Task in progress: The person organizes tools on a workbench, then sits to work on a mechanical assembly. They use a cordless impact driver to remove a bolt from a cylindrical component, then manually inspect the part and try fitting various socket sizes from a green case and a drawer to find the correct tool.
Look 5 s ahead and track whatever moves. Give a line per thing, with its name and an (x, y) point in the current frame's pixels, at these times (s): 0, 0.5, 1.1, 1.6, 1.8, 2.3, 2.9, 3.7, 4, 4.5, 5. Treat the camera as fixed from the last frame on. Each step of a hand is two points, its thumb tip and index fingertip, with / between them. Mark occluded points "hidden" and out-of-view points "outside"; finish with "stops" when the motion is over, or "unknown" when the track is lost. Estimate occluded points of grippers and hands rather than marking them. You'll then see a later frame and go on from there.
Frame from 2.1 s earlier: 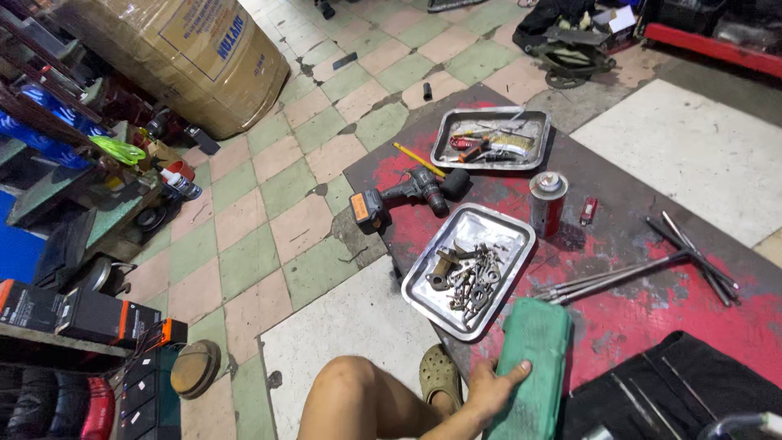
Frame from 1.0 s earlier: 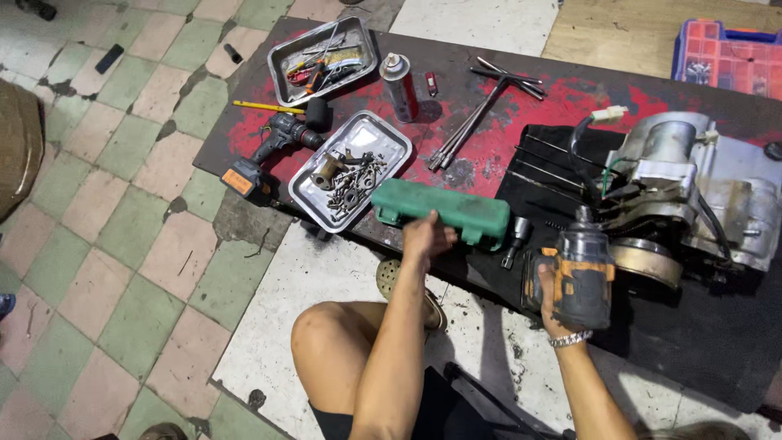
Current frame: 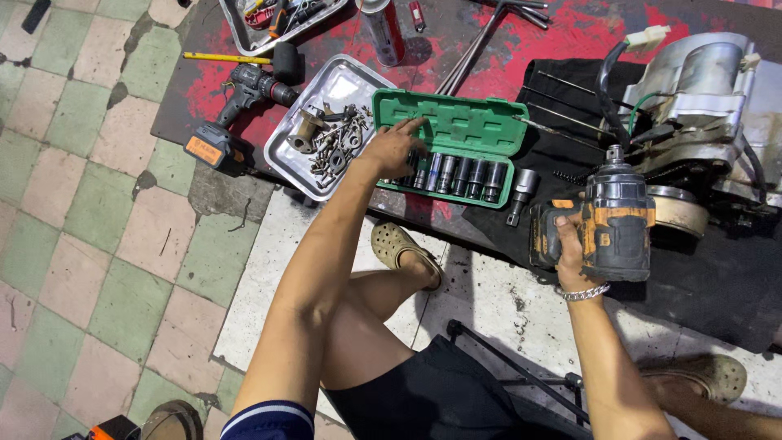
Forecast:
green plastic socket case: (448, 149) (441, 154) (441, 173) stops
black and orange impact wrench: (605, 226) (606, 224) (725, 392) (697, 381) (665, 353) (677, 324) (702, 328) (702, 321) (701, 323) (708, 316) (696, 322)
silver socket: hidden (423, 169) (646, 296) (670, 328) (662, 284) (658, 244) (662, 244) (667, 243) (669, 245) (675, 234) (661, 244)
left hand: (406, 176)/(423, 155) (416, 187)/(420, 161) (628, 296)/(640, 275) (658, 313)/(657, 309) (659, 289)/(654, 295) (649, 236)/(649, 249) (652, 235)/(647, 244) (658, 212)/(640, 220) (669, 216)/(658, 221) (671, 202)/(674, 221) (658, 212)/(653, 225)
right hand: (560, 216)/(564, 219) (564, 222)/(573, 219) (663, 370)/(661, 353) (645, 371)/(639, 357) (623, 343)/(631, 337) (641, 331)/(673, 293) (667, 313)/(677, 293) (674, 313)/(687, 278) (664, 309)/(686, 282) (667, 308)/(687, 283) (667, 313)/(675, 292)

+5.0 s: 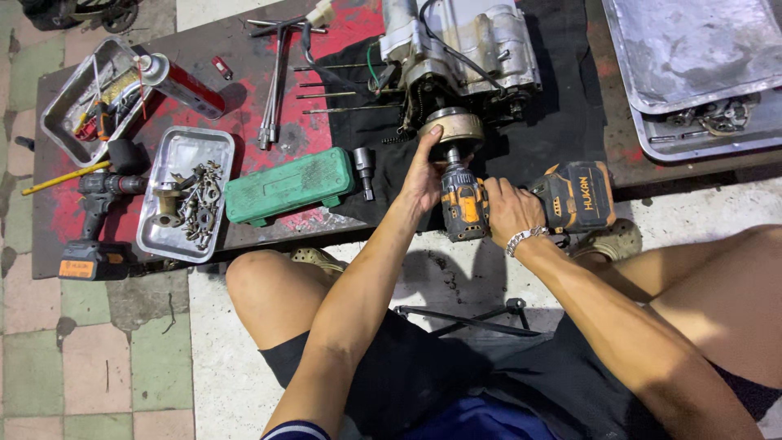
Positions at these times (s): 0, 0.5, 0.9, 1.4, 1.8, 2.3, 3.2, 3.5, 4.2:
black and orange impact wrench: (516, 203) (519, 213) (543, 205) (618, 116) (603, 116) stops
silver socket: (453, 155) (452, 167) (479, 148) (644, 19) (622, 18) stops
left hand: (434, 132)/(458, 144) (442, 152)/(458, 157) (449, 153)/(454, 163) (463, 158)/(448, 156) (458, 156)/(450, 160) (463, 162)/(451, 158) (449, 152)/(453, 154) (446, 151)/(459, 151) (453, 147)/(457, 154)
right hand: (499, 207)/(492, 187) (504, 220)/(493, 197) (521, 211)/(527, 175) (573, 118)/(593, 108) (558, 144)/(575, 126) (550, 236)/(565, 218) (505, 204)/(498, 180) (500, 195)/(496, 169) (489, 187)/(490, 147)

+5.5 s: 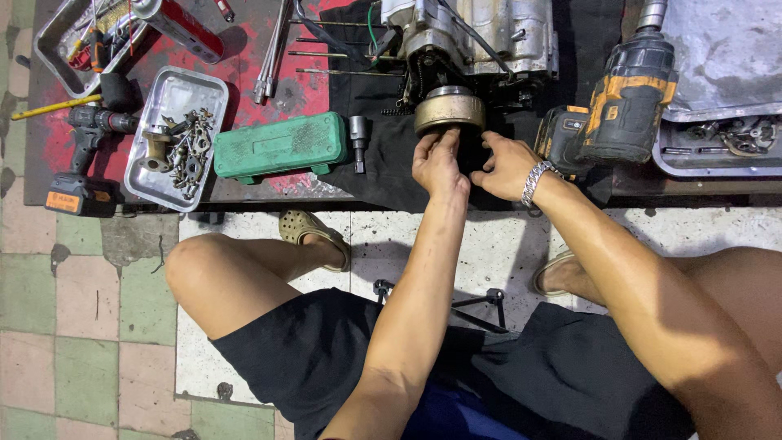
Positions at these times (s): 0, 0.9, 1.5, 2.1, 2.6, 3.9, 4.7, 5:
left hand: (450, 131)/(438, 131) (446, 127)/(459, 137) (445, 128)/(456, 137) (443, 129)/(457, 136) (444, 128)/(457, 133) (445, 126)/(456, 135) (444, 128)/(449, 138) (437, 127)/(458, 130)
right hand: (475, 179)/(488, 133) (470, 177)/(485, 139) (472, 179)/(486, 135) (473, 169)/(485, 135) (468, 110)/(461, 135) stops

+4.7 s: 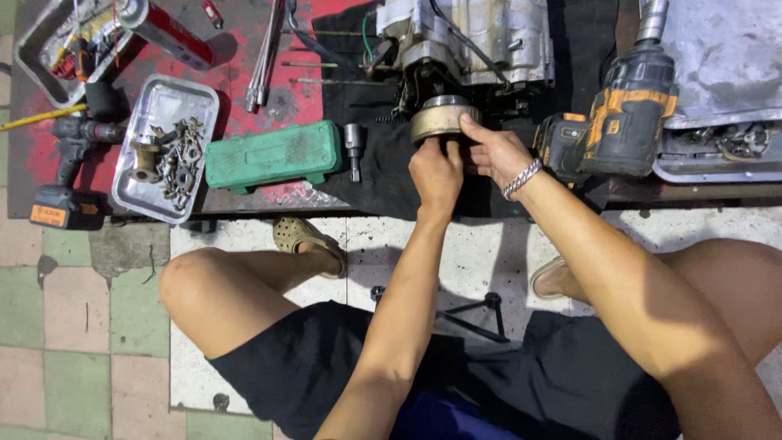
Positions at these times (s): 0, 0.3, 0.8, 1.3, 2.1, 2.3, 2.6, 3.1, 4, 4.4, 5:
steel flywheel puller with center bolt: (354, 149) (354, 149) (354, 149) (354, 149) (354, 149) (354, 149) (354, 149) (356, 141) (415, 254) (417, 273) (401, 244)
left hand: (442, 133)/(447, 143) (436, 132)/(457, 135) (459, 137)/(450, 145) (450, 132)/(456, 136) (438, 133)/(452, 136) (437, 132)/(455, 136) (435, 156)/(444, 161) (369, 165)/(354, 166) (418, 289)/(404, 238) (416, 301)/(401, 255) (412, 254)/(399, 226)
right hand: (469, 116)/(463, 140) (467, 115)/(460, 140) (471, 117)/(461, 138) (466, 116)/(461, 138) (468, 114)/(461, 137) (469, 114)/(461, 138) (464, 127)/(459, 148) (426, 204)/(427, 202) (448, 222)/(424, 230) (427, 231)/(408, 236) (435, 263)/(411, 243)

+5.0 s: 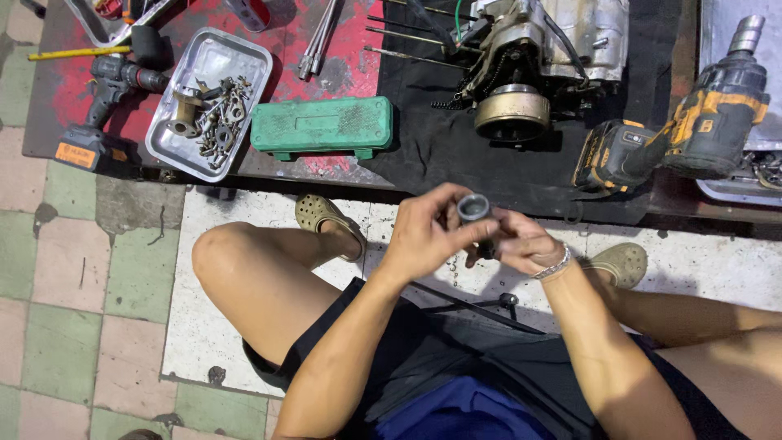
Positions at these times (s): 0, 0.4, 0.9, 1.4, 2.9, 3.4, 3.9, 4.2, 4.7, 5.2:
steel flywheel puller with center bolt: (478, 218) (510, 147) (513, 139) (509, 145) (504, 150) (504, 146) (505, 149) (507, 149) (507, 142) (502, 147)
left hand: (490, 227)/(474, 201) (474, 150)/(459, 104) (480, 133)/(479, 93) stops
right hand: (504, 241)/(475, 222) (506, 151)/(496, 172) (503, 122)/(511, 140) (526, 128)/(497, 142) (522, 129)/(496, 141) (523, 129)/(499, 146) (519, 128)/(497, 144) (525, 130)/(499, 147) (524, 133)/(498, 146) (513, 137)/(498, 156)

